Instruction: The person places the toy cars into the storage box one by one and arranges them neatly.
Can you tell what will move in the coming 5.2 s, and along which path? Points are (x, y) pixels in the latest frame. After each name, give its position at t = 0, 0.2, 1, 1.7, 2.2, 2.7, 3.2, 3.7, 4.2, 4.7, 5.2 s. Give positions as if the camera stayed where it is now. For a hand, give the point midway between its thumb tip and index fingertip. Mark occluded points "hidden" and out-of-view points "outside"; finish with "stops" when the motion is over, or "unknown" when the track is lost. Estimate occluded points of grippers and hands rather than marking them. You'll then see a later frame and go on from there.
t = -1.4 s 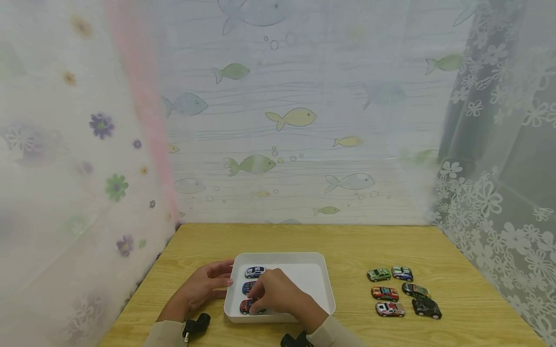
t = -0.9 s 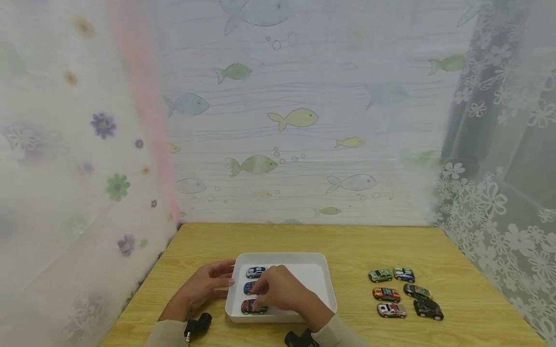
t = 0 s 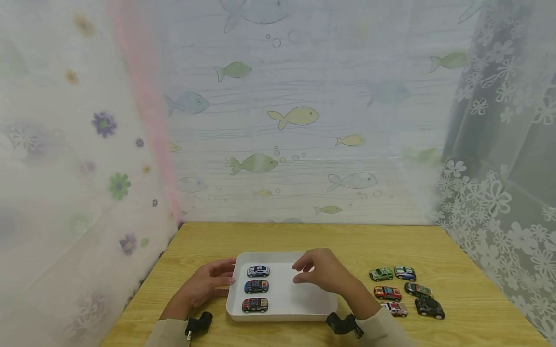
green toy car: (381, 274) (381, 274) (381, 274) (381, 274) (380, 275) (382, 274) (378, 273) (371, 266) (357, 261) (341, 256) (326, 255)
right hand: (290, 275) (301, 272) (349, 264) (370, 265) (373, 271) (377, 273) (375, 271) (367, 265) (353, 259) (338, 254) (322, 253)

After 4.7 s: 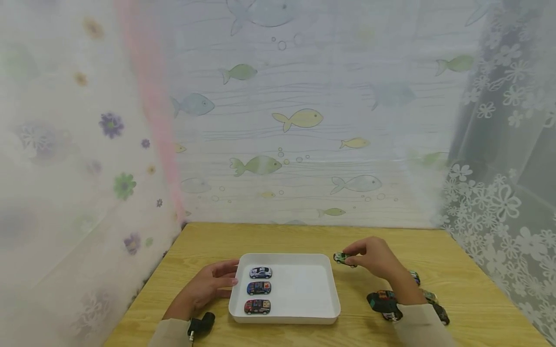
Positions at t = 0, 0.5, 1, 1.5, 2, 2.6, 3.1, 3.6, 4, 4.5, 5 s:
green toy car: (345, 259) (329, 257) (316, 259) (306, 262) (298, 267) (292, 272) stops
right hand: (341, 257) (326, 255) (312, 258) (302, 261) (294, 265) (289, 270) (287, 271) (287, 271) (290, 269) (307, 266) (328, 265)

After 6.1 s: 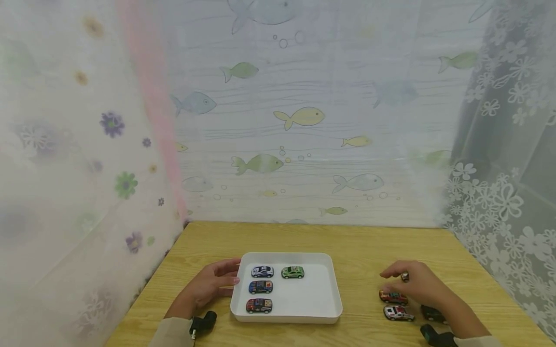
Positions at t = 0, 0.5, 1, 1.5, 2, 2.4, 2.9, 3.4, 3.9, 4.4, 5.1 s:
orange-red toy car: (393, 298) (392, 297) (392, 296) (385, 295) (375, 293) (368, 292) (361, 286) (350, 273) (335, 266) (320, 263) (304, 272)
right hand: (378, 282) (387, 290) (386, 296) (379, 294) (369, 293) (362, 292) (355, 284) (345, 272) (330, 266) (314, 264) (300, 271)

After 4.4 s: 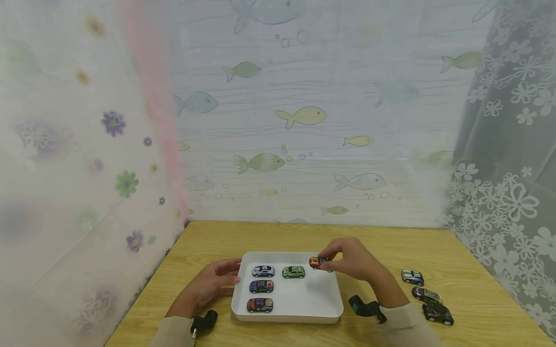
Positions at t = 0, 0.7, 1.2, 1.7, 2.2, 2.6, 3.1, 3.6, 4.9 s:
orange-red toy car: (321, 263) (306, 272) (300, 279) (297, 286) stops
right hand: (316, 264) (302, 271) (295, 279) (292, 285) (291, 286) (290, 285) (298, 280) (337, 278) (386, 307)

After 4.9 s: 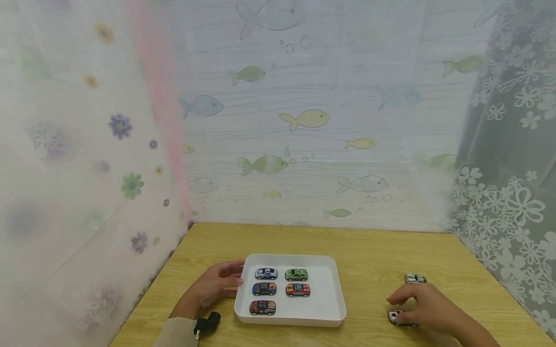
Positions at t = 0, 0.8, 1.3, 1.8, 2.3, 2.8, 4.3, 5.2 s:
white and red toy car: (402, 317) (401, 317) (390, 316) (381, 316) (375, 315) (366, 301) (315, 293) (300, 300)
right hand: (389, 310) (393, 316) (383, 316) (373, 315) (367, 313) (358, 298) (309, 292) (294, 299)

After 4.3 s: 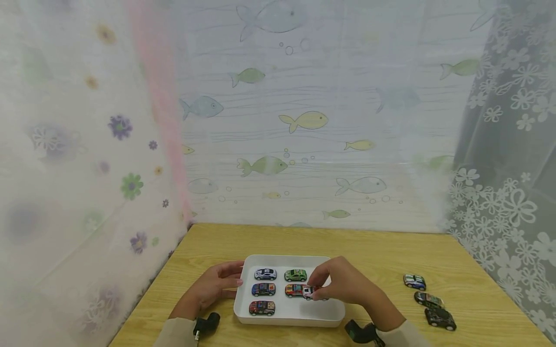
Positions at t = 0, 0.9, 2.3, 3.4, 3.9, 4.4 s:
white and red toy car: (314, 293) (300, 301) (297, 308) (299, 312) stops
right hand: (308, 292) (293, 300) (290, 306) (348, 276) (387, 268) (406, 276)

